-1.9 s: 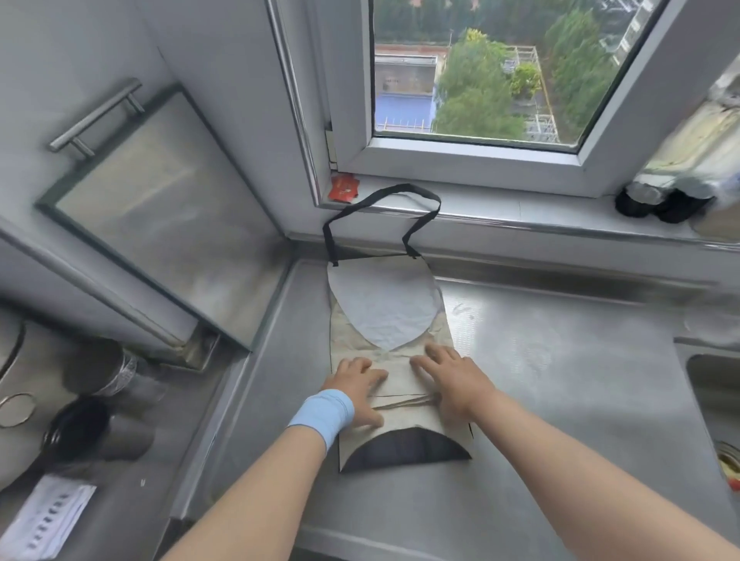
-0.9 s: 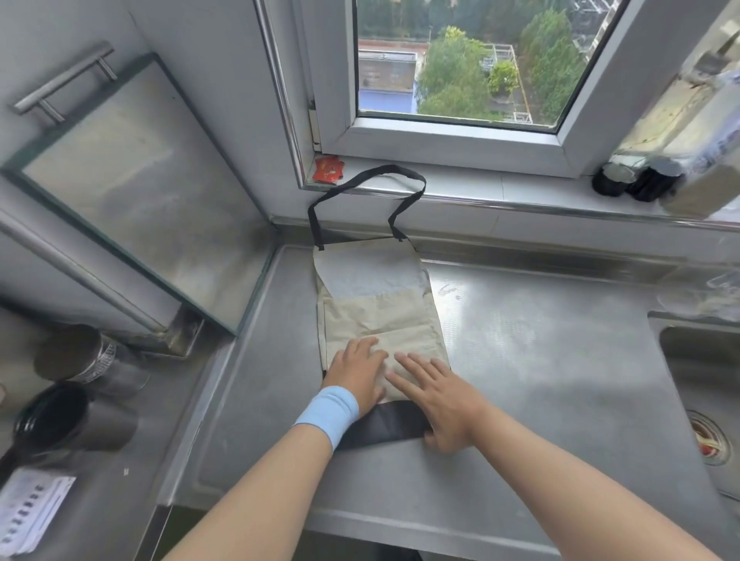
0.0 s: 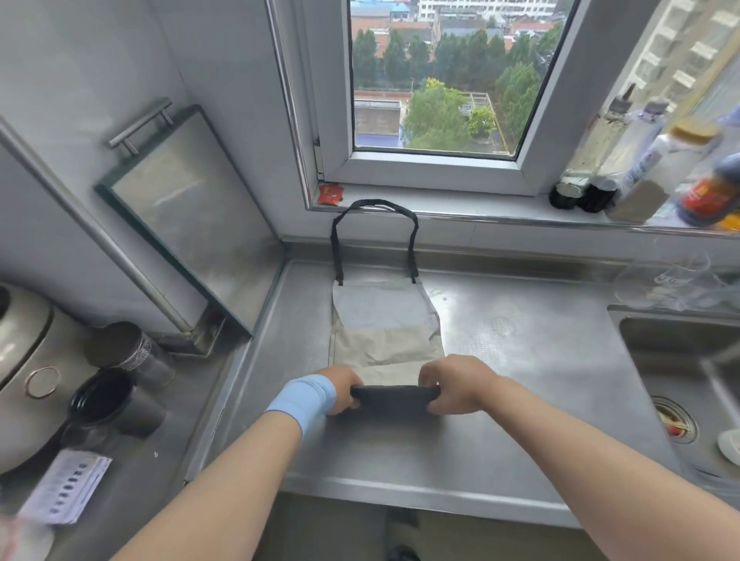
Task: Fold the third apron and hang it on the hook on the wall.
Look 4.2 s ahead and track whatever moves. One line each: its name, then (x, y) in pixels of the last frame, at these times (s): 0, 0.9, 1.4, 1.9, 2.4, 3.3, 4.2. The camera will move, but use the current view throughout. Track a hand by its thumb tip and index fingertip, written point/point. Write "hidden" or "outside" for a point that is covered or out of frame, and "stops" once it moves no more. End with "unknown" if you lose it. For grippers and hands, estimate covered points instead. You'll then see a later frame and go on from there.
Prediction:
beige apron with black strap: (386, 345) (381, 329) (372, 326) (371, 327) (379, 336) stops
left hand: (356, 400)/(357, 399) (366, 317)/(368, 293) (376, 328)/(365, 300) (361, 348)/(355, 334) (345, 345)/(336, 350) (377, 337)/(376, 313) (361, 359)/(357, 335)
right hand: (433, 404)/(431, 391) (409, 302)/(410, 301) (375, 324)/(373, 299) (410, 357)/(386, 330) (413, 327)/(420, 331) (389, 337)/(385, 320) (410, 360)/(408, 347)

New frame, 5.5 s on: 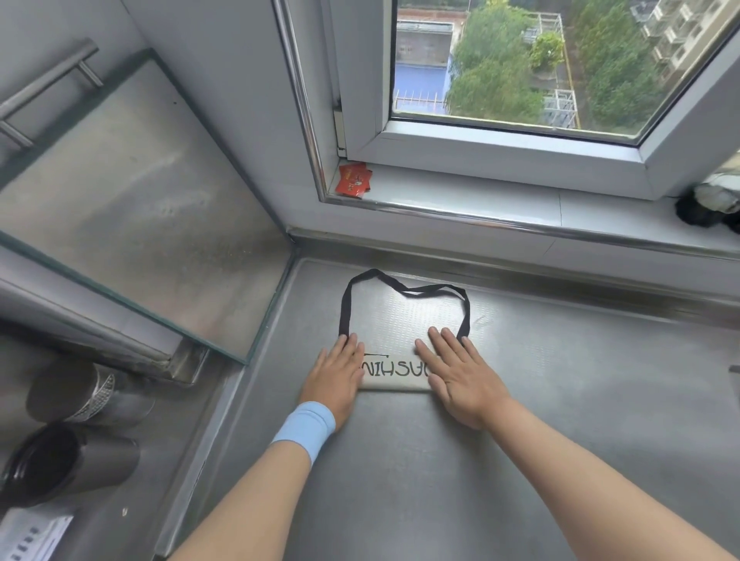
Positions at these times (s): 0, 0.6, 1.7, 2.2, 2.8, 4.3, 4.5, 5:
beige apron with black strap: (397, 370) (393, 374) (402, 362) (400, 357) (397, 373) (401, 360) (403, 337) (283, 196)
left hand: (362, 366)/(364, 339) (379, 388)/(374, 363) (386, 371)/(396, 337) (388, 369)/(396, 343) (388, 396)/(387, 392) (479, 425)/(450, 365) (491, 404)/(458, 320) (371, 242)/(332, 219)
right hand: (433, 371)/(420, 338) (420, 399)/(425, 383) (427, 350)/(418, 315) (435, 381)/(428, 372) (431, 375)/(436, 388) (448, 331)/(400, 282) (367, 293)/(373, 286) (354, 326)/(387, 279)

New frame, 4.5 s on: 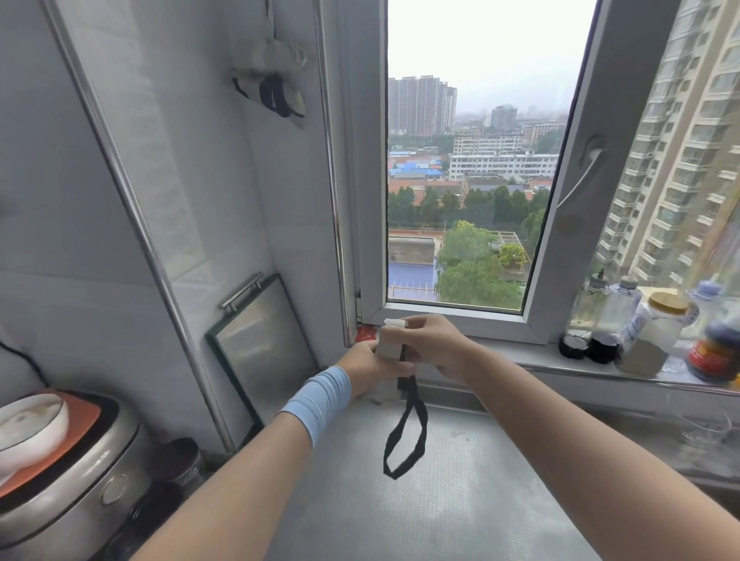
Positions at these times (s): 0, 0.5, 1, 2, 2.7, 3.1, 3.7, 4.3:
beige apron with black strap: (391, 356) (356, 319) (361, 363) (349, 338) (379, 455) (389, 513) (390, 524) (397, 527)
left hand: (417, 372)/(411, 361) (381, 327)/(366, 331) (358, 374)/(367, 356) (350, 341)/(355, 307) (390, 450)/(371, 418) (402, 517)/(378, 486) (385, 515)/(389, 498) (390, 516)/(387, 514)
right hand: (381, 337)/(382, 340) (376, 357)/(386, 343) (376, 312)/(380, 331) (359, 314)/(350, 310) (373, 442)/(381, 450) (395, 514)/(392, 511) (397, 506)/(388, 503) (399, 499)/(395, 498)

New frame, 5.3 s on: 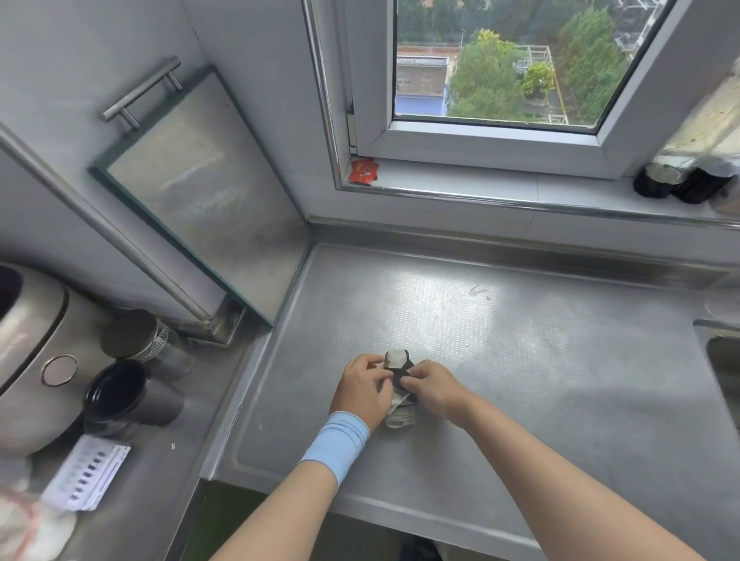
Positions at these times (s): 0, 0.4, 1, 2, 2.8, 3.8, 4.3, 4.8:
beige apron with black strap: (399, 389) (399, 387) (398, 384) (397, 257) (367, 38) hidden hidden hidden
left hand: (386, 381)/(391, 378) (393, 383)/(391, 391) (386, 363)/(386, 354) (375, 243)/(379, 229) outside/(354, 17) unknown
right hand: (405, 385)/(410, 396) (412, 381)/(409, 389) (404, 384)/(403, 384) (406, 200)/(407, 210) outside unknown

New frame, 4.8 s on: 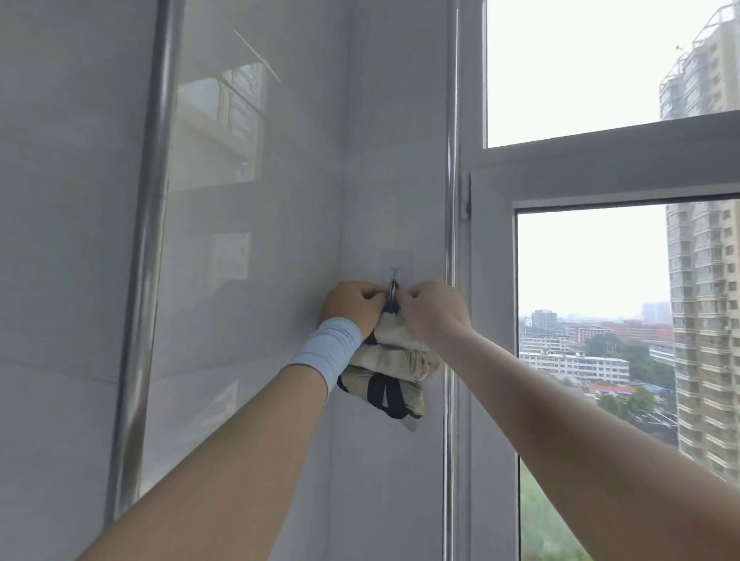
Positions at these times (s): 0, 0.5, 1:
left hand: (382, 291)/(396, 292) (375, 306)/(383, 297) (374, 315)/(380, 304)
right hand: (403, 292)/(409, 317) (399, 313)/(406, 315) (390, 316)/(397, 293)

